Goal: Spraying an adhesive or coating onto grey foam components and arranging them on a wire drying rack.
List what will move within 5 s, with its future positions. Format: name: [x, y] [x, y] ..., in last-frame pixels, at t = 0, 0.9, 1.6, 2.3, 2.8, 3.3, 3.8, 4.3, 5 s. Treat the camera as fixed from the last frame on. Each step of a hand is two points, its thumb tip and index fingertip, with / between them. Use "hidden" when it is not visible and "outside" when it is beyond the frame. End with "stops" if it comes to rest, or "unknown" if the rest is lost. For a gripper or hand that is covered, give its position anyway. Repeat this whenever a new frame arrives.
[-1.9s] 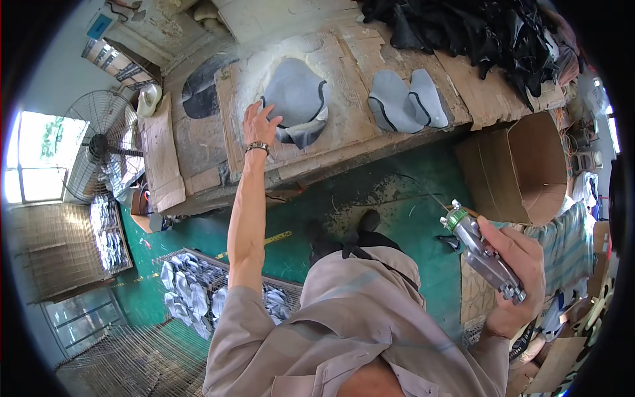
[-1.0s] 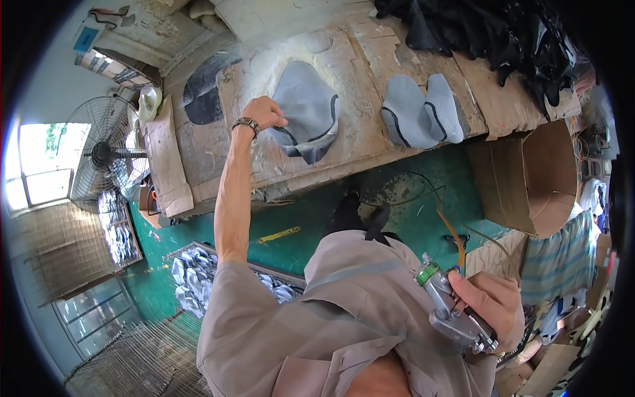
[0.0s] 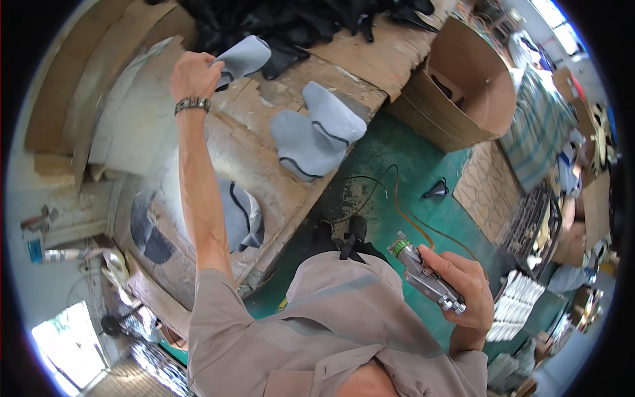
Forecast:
metal spray gun with green collar: [427, 275] [447, 290] [463, 306] [336, 375] outside outside outside [391, 378] [357, 364]
grey saddle cover with black trim: [243, 58] [366, 92] stops
left hand: [218, 63]/[210, 60] [357, 99]/[345, 91] [307, 310]/[306, 311] [292, 303]/[294, 301] [301, 310]/[302, 307] [290, 303]/[292, 301] [246, 285]/[244, 281] [219, 232]/[210, 225] [237, 283]/[228, 278]
right hand: [436, 295]/[425, 247] [448, 309]/[454, 266] [465, 313]/[456, 285] [346, 383]/[322, 360] outside outside outside [405, 382]/[384, 367] [366, 380]/[352, 342]

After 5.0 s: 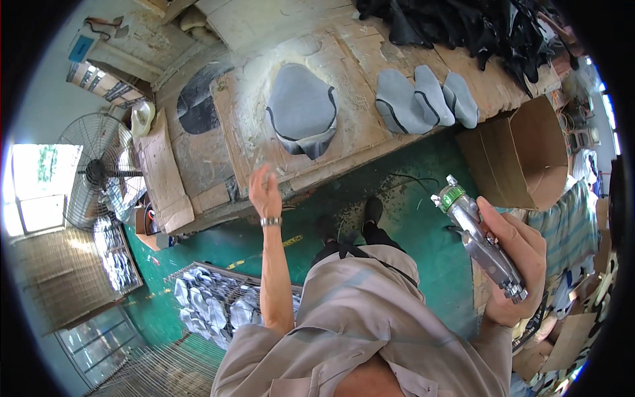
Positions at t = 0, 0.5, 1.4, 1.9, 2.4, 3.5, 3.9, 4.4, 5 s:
metal spray gun with green collar: [479, 240] [470, 240] [453, 291] [473, 259] [519, 239] [513, 212] [512, 209] [515, 215] [480, 246]
grey saddle cover with black trim: [301, 102] [301, 102] [301, 102] [301, 102] [301, 102] [390, 18] [386, 58] [379, 75] [379, 75]
left hand: [272, 178]/[267, 167] [296, 266]/[299, 265] [299, 245]/[301, 242] [289, 220]/[287, 217] [282, 133]/[277, 118] [370, 23]/[366, 18] [374, 69]/[360, 58] [334, 194]/[335, 187] [300, 261]/[302, 257]
right hand: [477, 272]/[489, 201] [465, 263]/[477, 205] [458, 312]/[465, 263] [475, 277]/[481, 225] [516, 254]/[528, 200] [512, 235]/[519, 185] [511, 232]/[518, 183] [517, 235]/[516, 184] [474, 266]/[483, 215]

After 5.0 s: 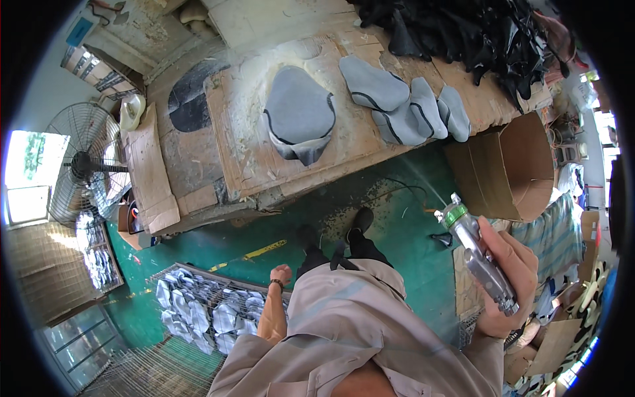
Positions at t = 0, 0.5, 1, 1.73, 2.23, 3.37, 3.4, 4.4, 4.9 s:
metal spray gun with green collar: [477, 258] [303, 339] [291, 377] [436, 326] [491, 243] [436, 276] [436, 272] [494, 258] [515, 246]
left hand: [285, 268]/[288, 263] [270, 254]/[273, 252] [271, 264]/[275, 263] [268, 144]/[263, 134] [273, 199]/[269, 195] [279, 249]/[280, 246] [281, 253]/[282, 249] [278, 145]/[270, 134] [272, 135]/[269, 130]
right hand: [472, 276]/[481, 229] [297, 368]/[326, 310] [305, 386]/[287, 359] [439, 343]/[455, 294] [488, 272]/[496, 213] [443, 293]/[440, 242] [444, 292]/[442, 239] [490, 276]/[496, 235] [529, 278]/[511, 221]

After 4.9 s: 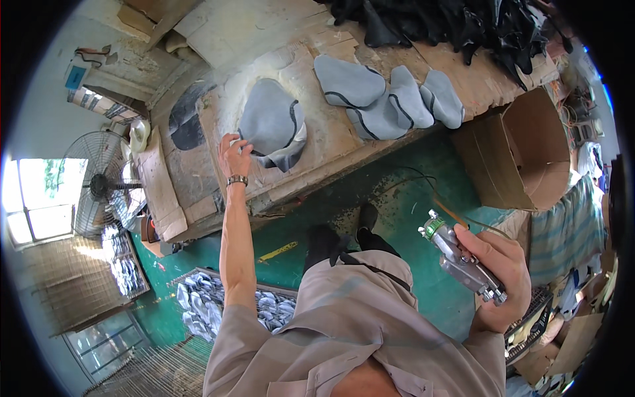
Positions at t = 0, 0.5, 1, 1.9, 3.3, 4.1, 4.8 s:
metal spray gun with green collar: [460, 258] [468, 238] [465, 240] [464, 229] [219, 341] [326, 356] [444, 288]
grey saddle cover with black trim: [268, 116] [303, 47] [373, 56] stops
left hand: [248, 148]/[245, 143] [262, 28]/[258, 25] [363, 60]/[354, 54] [296, 282]/[293, 285] [278, 267]/[281, 266] [284, 269]/[287, 267] [301, 269]/[303, 266]
right hand: [473, 307]/[465, 223] [474, 264]/[473, 211] [465, 266]/[476, 217] [466, 253]/[466, 191] [237, 357]/[199, 321] [336, 362]/[324, 338] [447, 306]/[452, 258]

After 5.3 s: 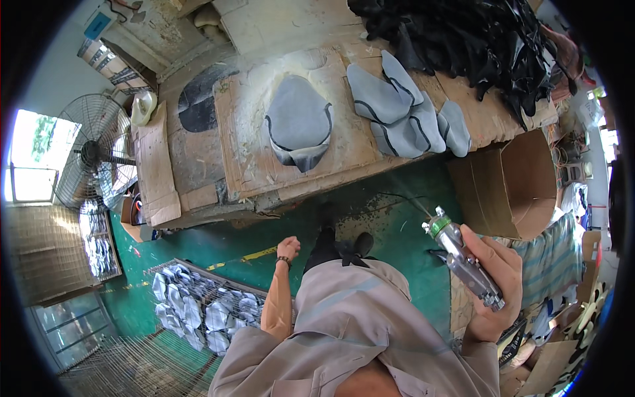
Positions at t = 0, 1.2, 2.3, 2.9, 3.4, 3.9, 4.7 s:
metal spray gun with green collar: [463, 260] [422, 254] [480, 231] [495, 234] [504, 206] [504, 205] [389, 231]
grey saddle cover with black trim: [299, 113] [299, 113] [431, 23] [429, 76] [426, 83] stops
left hand: [296, 241]/[297, 239] [266, 141]/[262, 134] [418, 7]/[417, 1] [425, 80]/[417, 70] [422, 85]/[414, 75] [307, 250]/[306, 247] [279, 244]/[282, 242]
right hand: [463, 281]/[464, 237] [419, 267]/[430, 226] [476, 251]/[488, 211] [491, 250]/[504, 219] [504, 224]/[509, 186] [506, 223]/[505, 180] [393, 251]/[392, 193]

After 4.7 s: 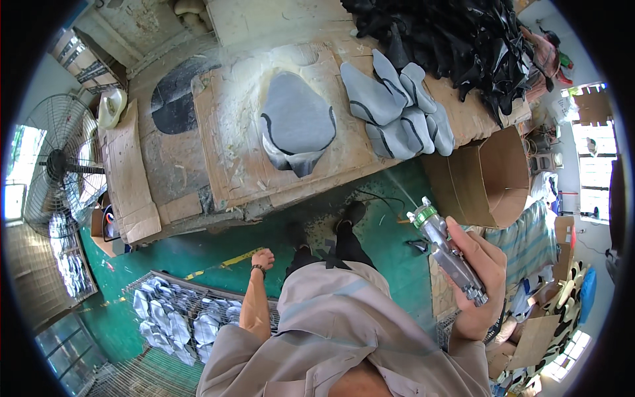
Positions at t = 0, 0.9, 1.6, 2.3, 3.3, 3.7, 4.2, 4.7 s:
metal spray gun with green collar: [447, 253] [365, 349] [458, 308] [497, 260] [469, 279] [459, 306] [490, 277] [456, 273]
grey saddle cover with black trim: [297, 113] [297, 113] [297, 113] [297, 113] [297, 113] [297, 113] [297, 113] [287, 104]
left hand: [269, 251]/[271, 249] [273, 262]/[274, 260] [280, 137]/[274, 126] [264, 141]/[258, 129] [251, 242]/[248, 238] [241, 172]/[237, 164] [276, 143]/[274, 132] [241, 97]/[239, 90]
right hand: [448, 269]/[452, 221] [380, 361]/[365, 324] [462, 322]/[469, 286] [500, 289]/[496, 234] [465, 298]/[476, 253] [459, 314]/[472, 275] [488, 292]/[491, 261] [454, 282]/[458, 248]

